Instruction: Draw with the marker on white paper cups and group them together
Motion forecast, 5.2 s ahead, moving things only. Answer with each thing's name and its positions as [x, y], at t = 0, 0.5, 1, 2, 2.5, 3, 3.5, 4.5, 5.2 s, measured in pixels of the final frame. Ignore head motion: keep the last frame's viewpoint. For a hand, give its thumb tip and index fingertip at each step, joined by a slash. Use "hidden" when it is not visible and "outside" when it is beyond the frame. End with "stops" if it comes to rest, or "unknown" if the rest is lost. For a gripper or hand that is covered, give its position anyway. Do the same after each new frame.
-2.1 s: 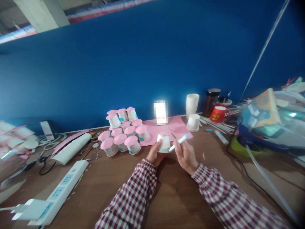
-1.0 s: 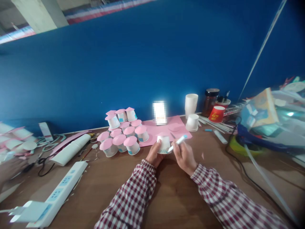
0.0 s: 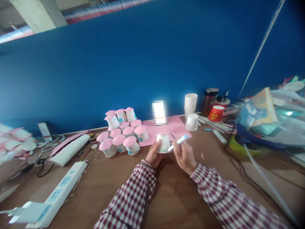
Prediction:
white marker with blue end: [178, 143] [177, 143] [179, 142] [178, 142] [179, 142] [179, 142] [183, 140] [178, 141] [179, 142]
left hand: [161, 139]/[167, 139] [160, 139]/[167, 139] [163, 141]/[168, 139] [161, 139]/[168, 139] [161, 139]/[168, 139] [161, 139]/[168, 139] [157, 138]/[166, 138] [160, 139]/[165, 136] [159, 139]/[162, 136]
right hand: [175, 144]/[172, 144] [175, 143]/[172, 144] [176, 143]/[173, 142] [175, 143]/[173, 143] [176, 143]/[173, 142] [176, 142]/[174, 142] [180, 140]/[175, 141] [174, 141]/[173, 134] [173, 142]/[173, 135]

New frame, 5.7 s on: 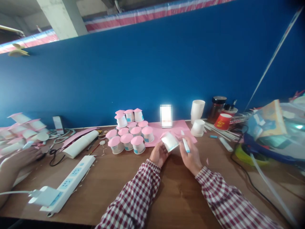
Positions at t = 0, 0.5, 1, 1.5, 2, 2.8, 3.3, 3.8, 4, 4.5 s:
white paper cup with pink roof: [170, 141] [170, 141] [169, 142] [167, 143] [165, 144] [167, 144] [166, 144] [168, 147] [167, 148] [165, 158]
left hand: [164, 141]/[168, 139] [167, 143]/[169, 140] [170, 146]/[171, 137] [170, 146]/[171, 136] [168, 145]/[169, 138] [168, 144]/[168, 140] [170, 144]/[171, 139] [176, 153]/[171, 141] [176, 153]/[170, 140] [171, 161]/[164, 148]

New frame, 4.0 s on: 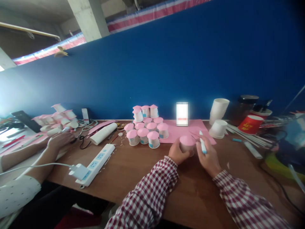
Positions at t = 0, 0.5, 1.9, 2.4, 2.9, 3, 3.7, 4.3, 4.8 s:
white paper cup with pink roof: [187, 144] [184, 153] [164, 149] stops
white paper cup with pink roof: [133, 137] [133, 137] [132, 136] [127, 139] [168, 147] [182, 145] [186, 137] stops
left hand: [192, 152]/[186, 138] [188, 159]/[180, 145] [139, 140]/[128, 136] [133, 140]/[125, 137] [169, 152]/[167, 140] [183, 152]/[177, 140] [192, 142]/[187, 137] [187, 141]/[187, 137] [187, 141]/[188, 137]

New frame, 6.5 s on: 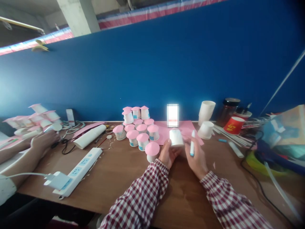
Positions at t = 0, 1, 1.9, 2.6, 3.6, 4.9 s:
white marker with blue end: [193, 145] [198, 148] [194, 149] [191, 149] [191, 148] [193, 147]
right hand: [186, 144]/[187, 137] [191, 147]/[187, 145] [188, 149]/[185, 149] [187, 149]/[184, 150] [186, 149]/[184, 147] [189, 147]/[187, 147]

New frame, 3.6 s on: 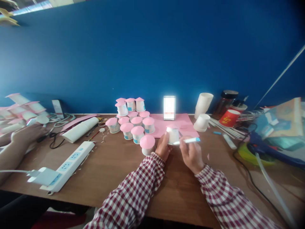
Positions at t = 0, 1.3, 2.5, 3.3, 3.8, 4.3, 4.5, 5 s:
white marker with blue end: [187, 141] [189, 140] [192, 138] stops
right hand: [182, 142]/[180, 140] [185, 140]/[183, 140] [188, 137]/[185, 139] [189, 136]/[186, 141] [189, 136]/[187, 142] [188, 137]/[185, 138] stops

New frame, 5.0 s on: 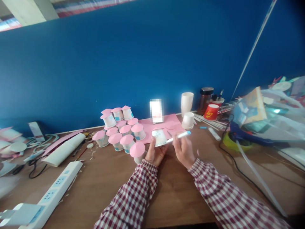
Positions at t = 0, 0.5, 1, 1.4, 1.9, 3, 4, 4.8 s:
white paper cup with pink roof: [159, 137] [159, 138] [159, 137] [159, 138] [160, 138] [160, 138] [97, 149] [100, 149]
left hand: [154, 136]/[161, 133] [153, 136]/[161, 133] [153, 136]/[161, 134] [155, 137]/[161, 133] [156, 136]/[162, 133] [154, 136]/[163, 135] [102, 151]/[96, 149] unknown

